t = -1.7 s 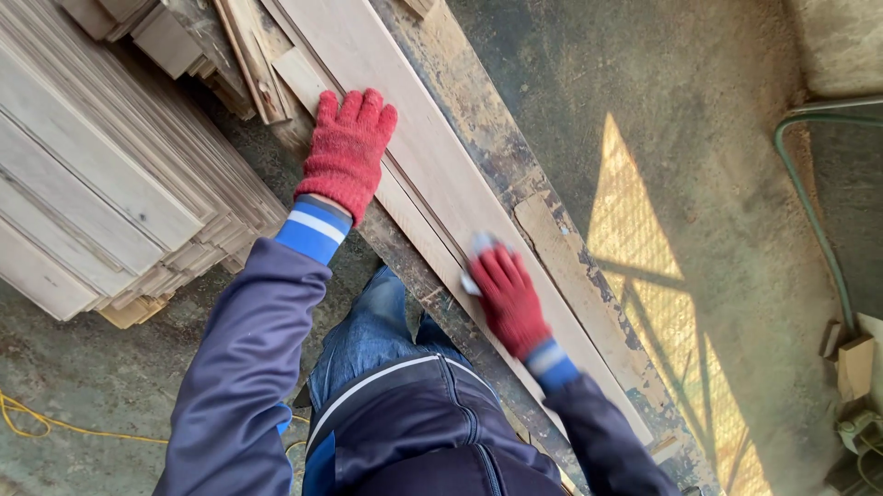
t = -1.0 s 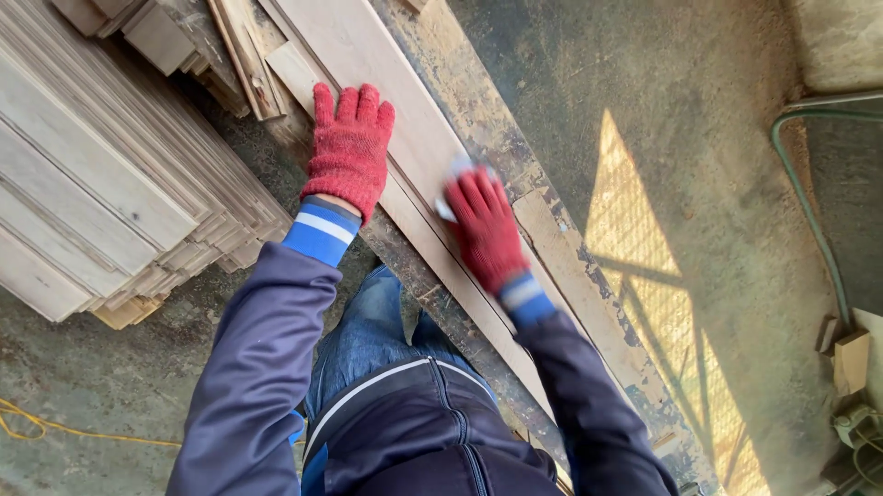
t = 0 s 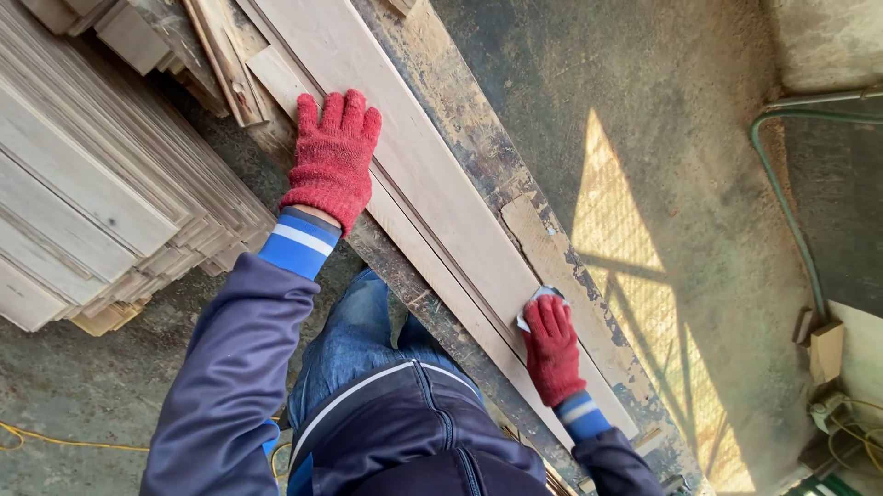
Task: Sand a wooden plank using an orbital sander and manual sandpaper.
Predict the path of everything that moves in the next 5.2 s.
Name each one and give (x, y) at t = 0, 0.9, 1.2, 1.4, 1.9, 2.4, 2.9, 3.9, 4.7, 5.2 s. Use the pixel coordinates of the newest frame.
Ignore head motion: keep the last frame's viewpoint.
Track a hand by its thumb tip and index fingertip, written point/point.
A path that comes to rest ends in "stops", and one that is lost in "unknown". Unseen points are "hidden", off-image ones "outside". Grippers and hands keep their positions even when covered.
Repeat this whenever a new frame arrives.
small folded sandpaper piece: (542, 306) (427, 196) (481, 279) (509, 313) (515, 289) (469, 202) (585, 375) (544, 306) (569, 378) (560, 381)
left hand: (350, 158)/(370, 109) (357, 152)/(367, 104) (351, 157)/(372, 106) (354, 152)/(369, 103) (343, 161)/(371, 104) (300, 167)/(364, 106) (483, 248)/(455, 206) (514, 236)/(499, 198) stops
right hand: (522, 331)/(527, 302) (407, 230)/(409, 198) (466, 312)/(469, 278) (490, 336)/(494, 314) (502, 322)/(503, 292) (443, 232)/(453, 200) (563, 393)/(566, 375) (517, 324)/(540, 299) (545, 388)/(566, 371) (543, 401)/(555, 373)

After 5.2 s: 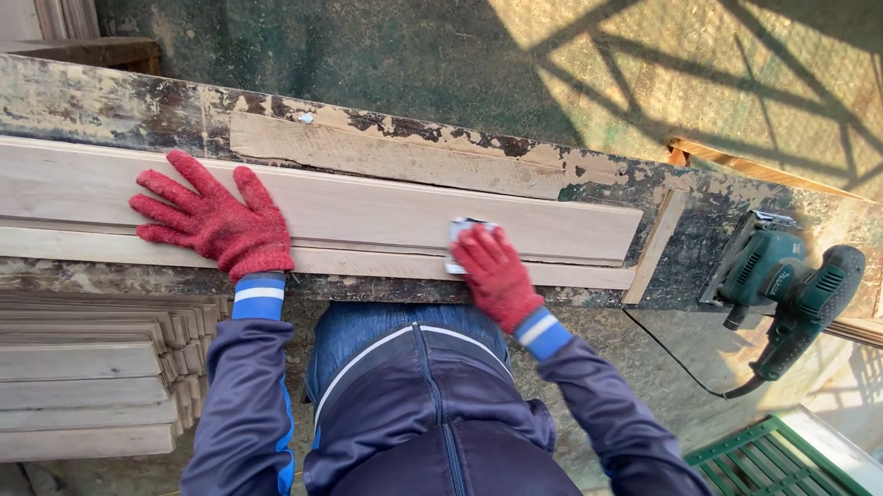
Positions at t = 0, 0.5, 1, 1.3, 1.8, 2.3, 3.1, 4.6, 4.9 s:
small folded sandpaper piece: (469, 241) (438, 234) (479, 238) (425, 235) (443, 241) (360, 228) (481, 232) (552, 263) (412, 222)
left hand: (243, 167)/(168, 151) (243, 165)/(171, 150) (242, 166)/(168, 152) (241, 164)/(167, 150) (240, 165)/(165, 150) (244, 167)/(166, 152) (198, 202)/(146, 170) (357, 219)/(298, 187) (357, 218)/(297, 185)
right hand: (470, 272)/(451, 241) (447, 264)/(422, 237) (493, 268)/(462, 242) (436, 265)/(406, 241) (458, 271)/(422, 246) (371, 258)/(342, 235) (461, 255)/(462, 230) (536, 287)/(534, 261) (403, 255)/(394, 226)

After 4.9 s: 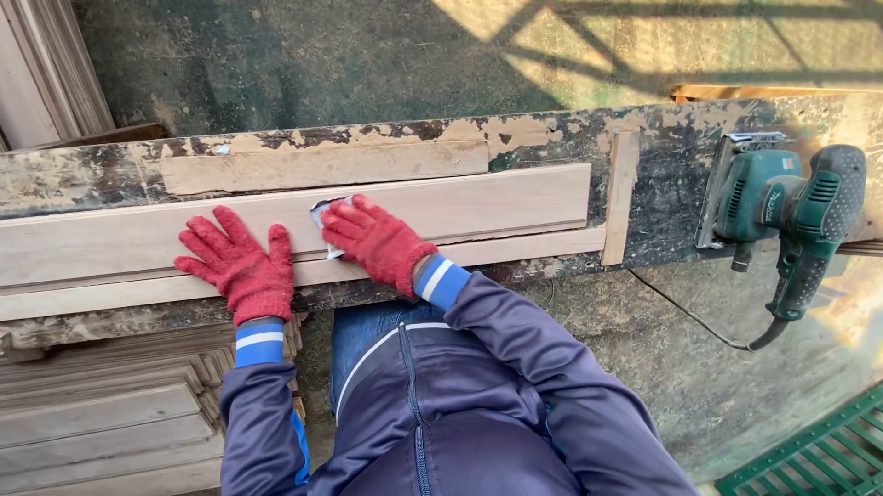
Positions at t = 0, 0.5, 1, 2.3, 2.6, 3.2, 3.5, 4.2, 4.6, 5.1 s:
small folded sandpaper piece: (335, 222) (440, 207) (576, 187) (560, 209) (574, 190) (578, 185) (533, 183) (507, 198) (553, 205) (521, 213)
right hand: (334, 254)/(317, 228) (423, 237)/(421, 209) (555, 204)/(550, 193) (545, 229)/(536, 214) (546, 212)/(549, 189) (557, 206)/(570, 178) (519, 205)/(519, 178) (504, 224)/(490, 209) (539, 228)/(530, 214) (505, 234)/(509, 209)

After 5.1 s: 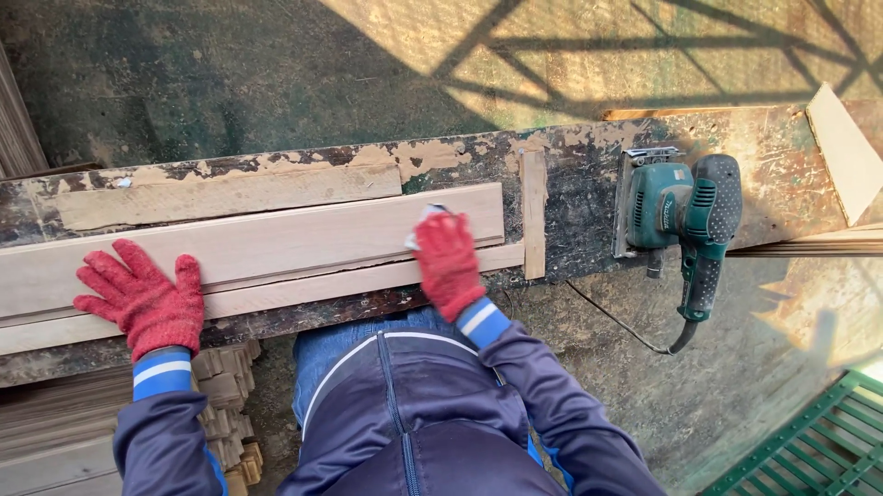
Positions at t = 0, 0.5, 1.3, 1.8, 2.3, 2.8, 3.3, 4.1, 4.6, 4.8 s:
small folded sandpaper piece: (430, 225) (398, 227) (482, 231) (161, 279) outside outside outside outside outside outside
left hand: (185, 260)/(115, 242) (185, 259)/(114, 240) (179, 261)/(116, 251) (43, 406)/(5, 417) outside outside outside outside outside outside
right hand: (418, 246)/(418, 221) (392, 259)/(381, 230) (478, 263)/(470, 239) (183, 309)/(154, 297) outside outside (25, 356)/outside outside outside outside

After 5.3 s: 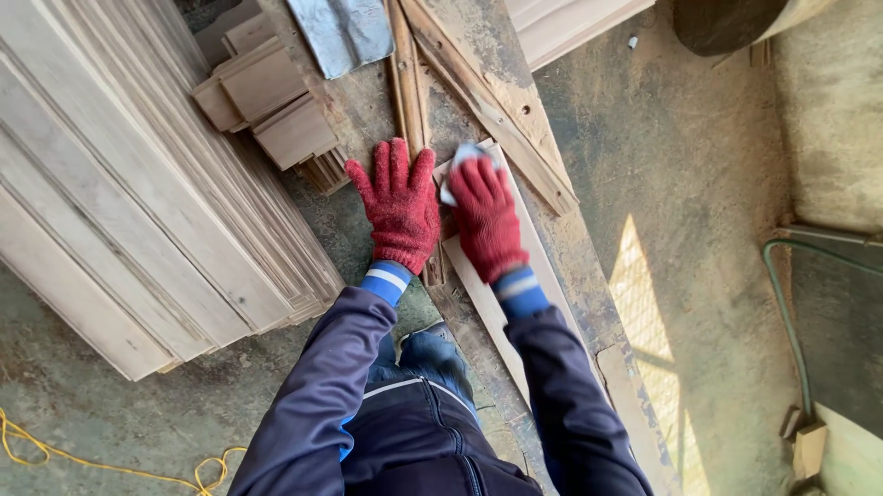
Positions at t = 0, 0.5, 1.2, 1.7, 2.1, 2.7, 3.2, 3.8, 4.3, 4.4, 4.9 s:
long pale wooden plank: (560, 358) (560, 358) (560, 358) (560, 358) (560, 358) (560, 358) (560, 358) (560, 358) (560, 358) (539, 361) (545, 392)
small folded sandpaper piece: (464, 167) (475, 149) (497, 176) (465, 156) (557, 363) (552, 253) (623, 435) (512, 200) (592, 447) (591, 446) (626, 473)
left hand: (431, 178)/(429, 153) (441, 183)/(433, 152) (441, 180)/(442, 157) (429, 176)/(423, 146) (452, 186)/(450, 158) (465, 192)/(468, 164) (458, 197)/(458, 171) (458, 193)/(465, 166) (473, 147)/(458, 131) (482, 152)/(467, 139) (499, 173)/(485, 161)
right hand: (440, 200)/(451, 178) (437, 177)/(455, 154) (465, 201)/(479, 186) (433, 185)/(446, 158) (532, 379)/(545, 351) (519, 271)/(546, 246) (599, 432)/(618, 426) (493, 215)/(506, 187) (568, 435)/(594, 436) (567, 434)/(594, 435) (598, 460)/(621, 462)

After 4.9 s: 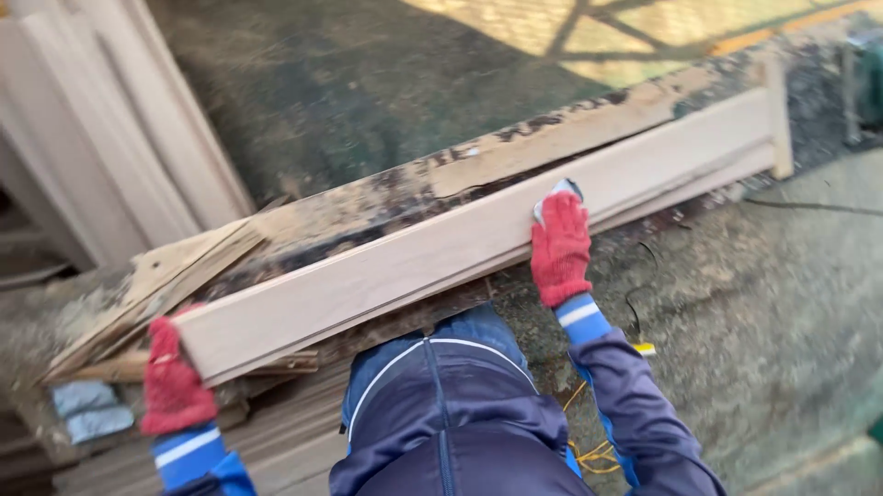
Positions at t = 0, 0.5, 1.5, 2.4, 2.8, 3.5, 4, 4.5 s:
long pale wooden plank: (476, 240) (482, 250) (482, 251) (480, 256) (477, 256) (457, 265) (428, 269) (424, 275)
small folded sandpaper piece: (559, 198) (391, 275) (492, 226) (495, 242) (327, 316) (413, 287) (280, 344) (411, 292)
left hand: (164, 339)/(172, 329) (207, 335)/(202, 340) (252, 309)/(207, 299) (252, 310)/(204, 300) (252, 311)/(205, 299) (240, 368)/(230, 375) (228, 384)/(222, 389) (230, 382)/(225, 389)
right hand: (533, 228)/(545, 200) (386, 306)/(374, 276) (477, 249)/(473, 243) (491, 262)/(486, 240) (340, 341)/(321, 317) (424, 317)/(412, 298) (305, 362)/(277, 358) (425, 313)/(402, 306)

